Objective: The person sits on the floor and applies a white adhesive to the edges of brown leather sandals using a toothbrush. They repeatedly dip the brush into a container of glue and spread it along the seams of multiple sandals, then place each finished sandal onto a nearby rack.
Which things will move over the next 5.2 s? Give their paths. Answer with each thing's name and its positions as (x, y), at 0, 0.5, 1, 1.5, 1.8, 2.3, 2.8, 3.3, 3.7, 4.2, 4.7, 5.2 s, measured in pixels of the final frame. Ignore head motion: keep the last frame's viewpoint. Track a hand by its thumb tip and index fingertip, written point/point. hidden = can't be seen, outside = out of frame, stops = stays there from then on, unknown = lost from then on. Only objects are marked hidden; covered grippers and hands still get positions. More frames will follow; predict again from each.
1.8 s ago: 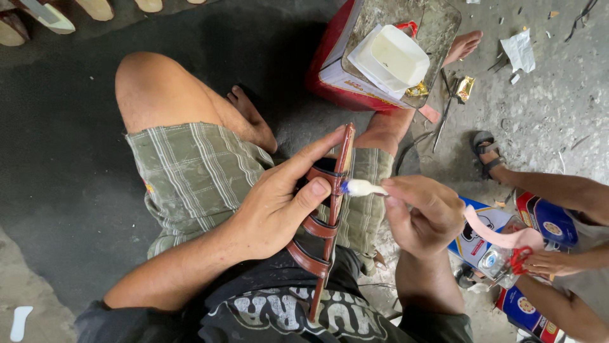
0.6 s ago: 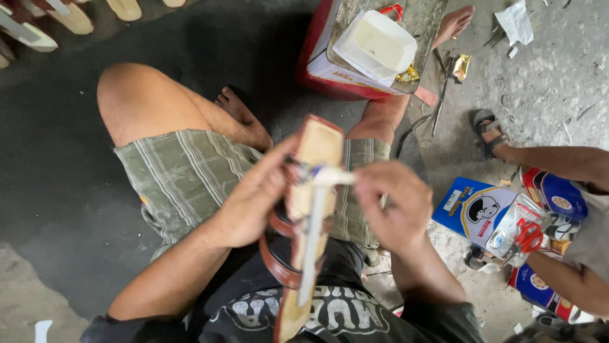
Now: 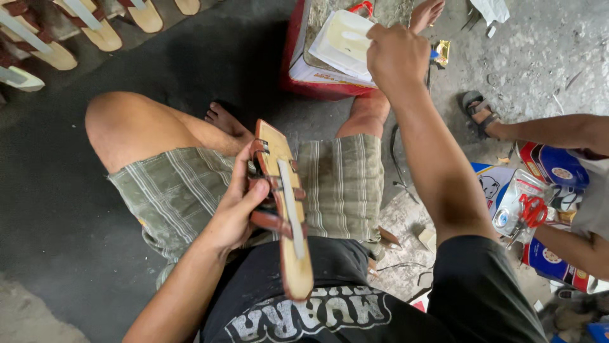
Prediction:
brown leather strap sandal: (284, 208) (295, 199) (300, 208) (300, 209) (299, 203) (297, 200) (303, 207) (295, 202) (277, 124) (272, 113) (297, 122) (295, 120)
white and blue toothbrush: (385, 45) (367, 137) (341, 176) (340, 184) (340, 184) (347, 190) (346, 178) (335, 142) (372, 187) (330, 175) (334, 169) (332, 180)
left hand: (265, 184)/(262, 139) (288, 191)/(276, 128) (301, 205)/(289, 134) (298, 197)/(279, 129) (293, 191)/(272, 123) (296, 194)/(271, 124) (298, 206)/(278, 133) (279, 204)/(262, 125) (224, 153)/(205, 99) (249, 162)/(293, 124) (272, 169)/(299, 197) (273, 175)/(306, 160)
right hand: (377, 45)/(374, 40) (369, 143)/(366, 129) (342, 176)/(341, 169) (344, 181)/(344, 174) (344, 181)/(346, 176) (352, 185)/(353, 181) (349, 181)/(349, 173) (343, 156)/(345, 144) (333, 208)/(327, 184) (321, 186)/(326, 162) (337, 167)/(341, 164) (335, 179)/(338, 174)

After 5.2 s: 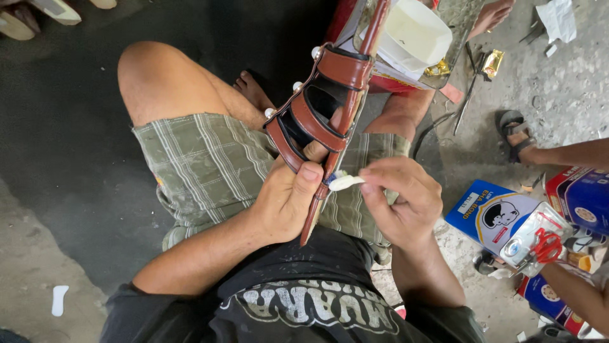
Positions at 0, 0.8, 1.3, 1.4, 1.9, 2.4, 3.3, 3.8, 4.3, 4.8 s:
brown leather strap sandal: (338, 112) (334, 114) (300, 125) (301, 130) (303, 110) (308, 110) (316, 115) (310, 110) (342, 109) (331, 127)
white and blue toothbrush: (364, 179) (370, 167) (437, 54) (439, 46) (413, 115) (364, 175) (370, 180) (365, 206) (420, 190) (438, 62)
left hand: (309, 167)/(340, 155) (310, 161)/(347, 148) (290, 139)/(311, 119) (293, 142)/(309, 128) (301, 147)/(320, 144) (314, 162)/(329, 158) (318, 169)/(331, 171) (312, 159)/(328, 154) (342, 184)/(331, 161) (340, 158)/(323, 112)
right hand: (366, 178)/(371, 174) (371, 165)/(377, 163) (437, 54)/(437, 43) (428, 37)/(428, 30) (415, 119)/(415, 108) (367, 175)/(370, 169) (373, 179)/(377, 174) (367, 204)/(373, 198) (387, 155)/(408, 158) (438, 70)/(444, 57)

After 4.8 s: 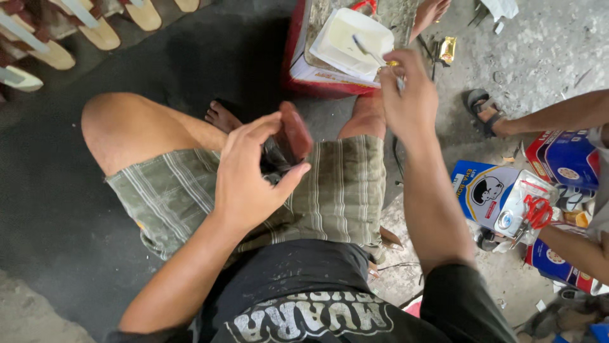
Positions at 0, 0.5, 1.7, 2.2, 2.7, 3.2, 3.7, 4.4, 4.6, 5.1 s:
brown leather strap sandal: (288, 141) (258, 130) (277, 131) (289, 162) (299, 182) (289, 197) (285, 196) (286, 194) (287, 195) (282, 189)
white and blue toothbrush: (384, 64) (412, 70) (322, 198) (332, 184) (345, 144) (343, 160) (342, 170) (334, 182) (334, 179) (334, 195)
left hand: (303, 170)/(277, 128) (273, 164)/(250, 146) (282, 172)/(276, 159) (297, 194)/(282, 151) (296, 211)/(295, 152) (291, 205)/(288, 136) (287, 202)/(282, 133) (282, 190)/(273, 121) (278, 188)/(269, 120) (277, 183)/(266, 114)
right hand: (386, 71)/(389, 58) (394, 71)/(395, 64) (324, 199)/(324, 193) (334, 184)/(333, 177) (346, 149)/(347, 138) (345, 161)/(347, 157) (346, 166)/(350, 160) (336, 176)/(341, 173) (339, 173)/(342, 170) (335, 189)/(339, 186)

